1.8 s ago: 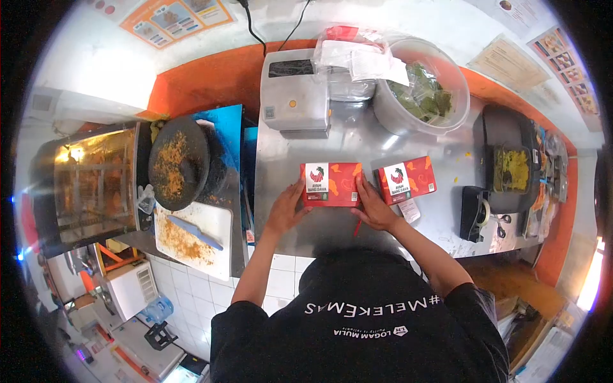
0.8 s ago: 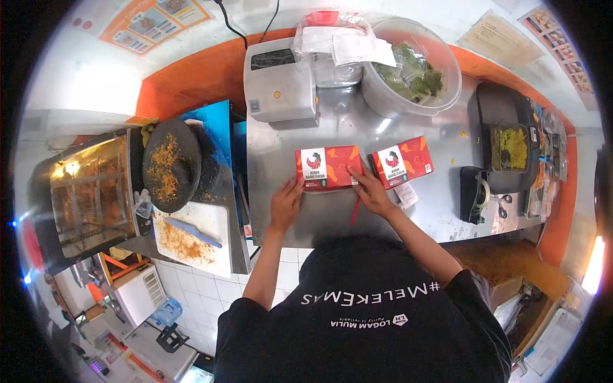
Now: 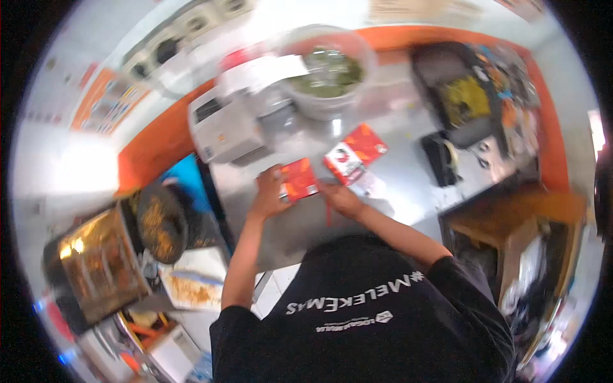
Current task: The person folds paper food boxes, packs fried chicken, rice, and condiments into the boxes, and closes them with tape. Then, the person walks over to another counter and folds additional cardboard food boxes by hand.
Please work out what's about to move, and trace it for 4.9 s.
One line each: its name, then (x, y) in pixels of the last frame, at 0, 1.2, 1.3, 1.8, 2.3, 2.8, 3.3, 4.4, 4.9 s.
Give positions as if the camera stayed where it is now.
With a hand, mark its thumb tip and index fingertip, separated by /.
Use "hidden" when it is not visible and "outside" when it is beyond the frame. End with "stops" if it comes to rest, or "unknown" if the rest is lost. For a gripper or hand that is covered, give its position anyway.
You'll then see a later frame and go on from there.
red printed food box: (290, 181) (291, 185) (290, 187) (297, 197) (299, 211) (365, 147) (367, 145) (374, 146) (364, 147)
white paper receipt: (367, 184) (367, 184) (367, 184) (367, 184) (371, 182) (403, 191) (375, 154) (372, 150) (373, 149)
strip of clear tape: hidden (436, 193) (418, 199) hidden hidden hidden hidden hidden hidden
left hand: (294, 202)/(289, 177) (296, 205)/(287, 179) (296, 205)/(282, 180) (315, 218)/(287, 195) (311, 225)/(281, 205) (375, 167)/(364, 137) (372, 154)/(365, 142) (381, 153)/(364, 135) (382, 160)/(365, 140)
right hand: (326, 195)/(316, 184) (440, 194)/(440, 197) (425, 198)/(423, 199) (311, 211)/(324, 213) (376, 189)/(382, 179) (404, 186)/(404, 181) (383, 159)/(389, 147) (452, 199)/(454, 198) (380, 143)/(387, 131)

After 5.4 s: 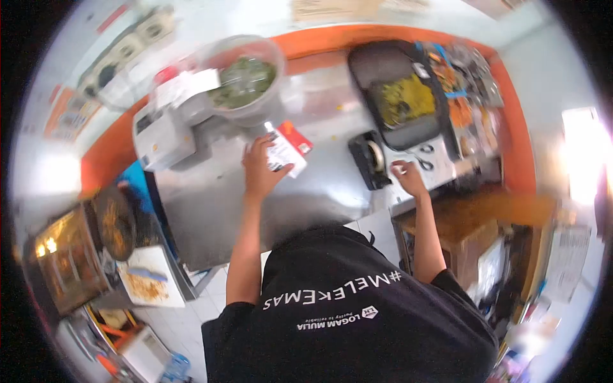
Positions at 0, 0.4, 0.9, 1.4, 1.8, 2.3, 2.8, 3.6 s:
red printed food box: (282, 149) (288, 150) (279, 151) (266, 154) (270, 154) (456, 201) (476, 262) hidden
red printed food box: hidden hidden hidden hidden (272, 169) (452, 218) hidden hidden
white paper receipt: (285, 153) (297, 156) (284, 157) (274, 156) (275, 157) (470, 212) (478, 268) hidden
strip of clear tape: hidden (388, 195) (366, 203) hidden hidden hidden hidden hidden
left hand: (292, 166)/(273, 144) (294, 165)/(278, 145) (291, 168)/(271, 144) (288, 169)/(264, 140) (256, 166)/(259, 165) (439, 200)/(432, 189) (483, 253)/(481, 246) (311, 296)/(309, 296)
right hand: (389, 168)/(392, 165) (393, 193)/(392, 196) (371, 201)/(373, 200) (284, 149)/(295, 134) (276, 143)/(281, 142) (481, 206)/(468, 201) (479, 274)/(473, 269) (402, 226)/(399, 223)

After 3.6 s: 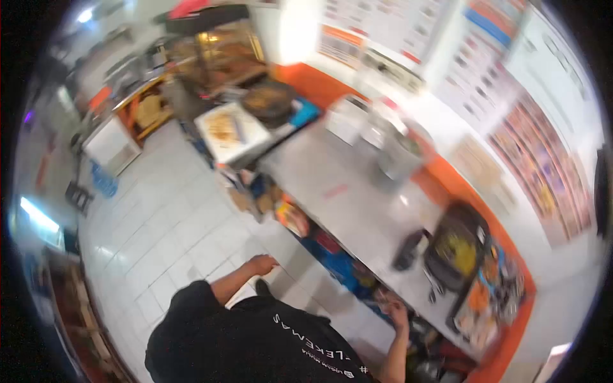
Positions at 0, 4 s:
right hand: (385, 307)/(384, 306) (67, 175)/(69, 176)

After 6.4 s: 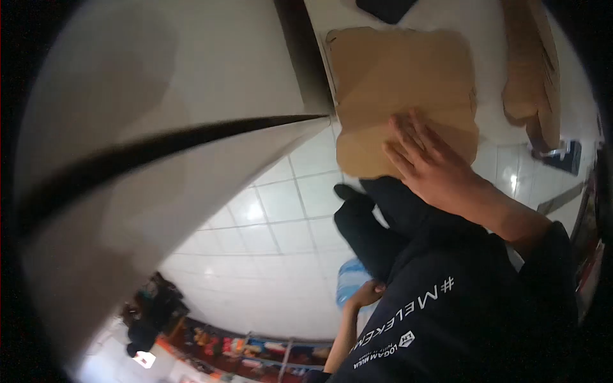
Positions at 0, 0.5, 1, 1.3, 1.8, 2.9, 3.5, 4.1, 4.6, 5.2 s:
brown cardboard box blank: (402, 102) (454, 151) (467, 303) (466, 293) (422, 314) (360, 292) (372, 291) (366, 301) (365, 310) (372, 312)
left hand: (384, 291)/(385, 288) (357, 273)/(335, 274) (449, 317)/(445, 315) (464, 308)/(464, 311) (435, 340)/(385, 344) (400, 266)/(386, 266) (401, 330)/(363, 277) (392, 308)/(368, 288) (389, 300)/(394, 304) (390, 305)/(370, 306)
right hand: (407, 172)/(393, 142) (525, 257)/(539, 266) (465, 319)/(464, 323) (464, 296)/(466, 305) (453, 301)/(453, 308) (399, 285)/(395, 274) (412, 267)/(369, 259) (392, 282)/(370, 290) (394, 294)/(386, 299) (406, 297)/(402, 300)

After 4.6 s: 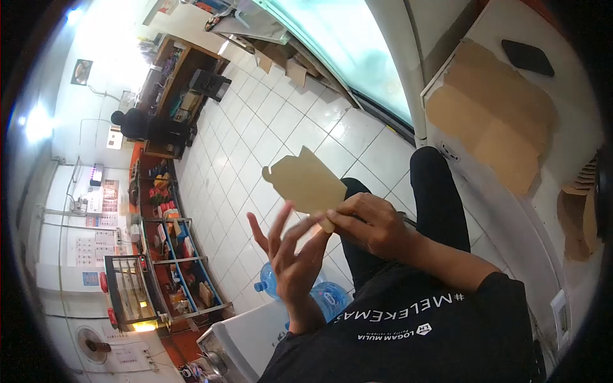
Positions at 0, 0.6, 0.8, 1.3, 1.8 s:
brown cardboard box blank: (311, 187) (311, 206) (312, 204) (304, 202) (304, 206)
left hand: (329, 232)/(330, 234) (322, 240)/(307, 221) (320, 224)/(304, 208) (338, 233)/(327, 220) (348, 230)/(344, 223)
right hand: (340, 230)/(333, 214) (344, 248)/(340, 241) (340, 234)/(343, 228) (339, 226)/(352, 223) (341, 239)/(345, 184)

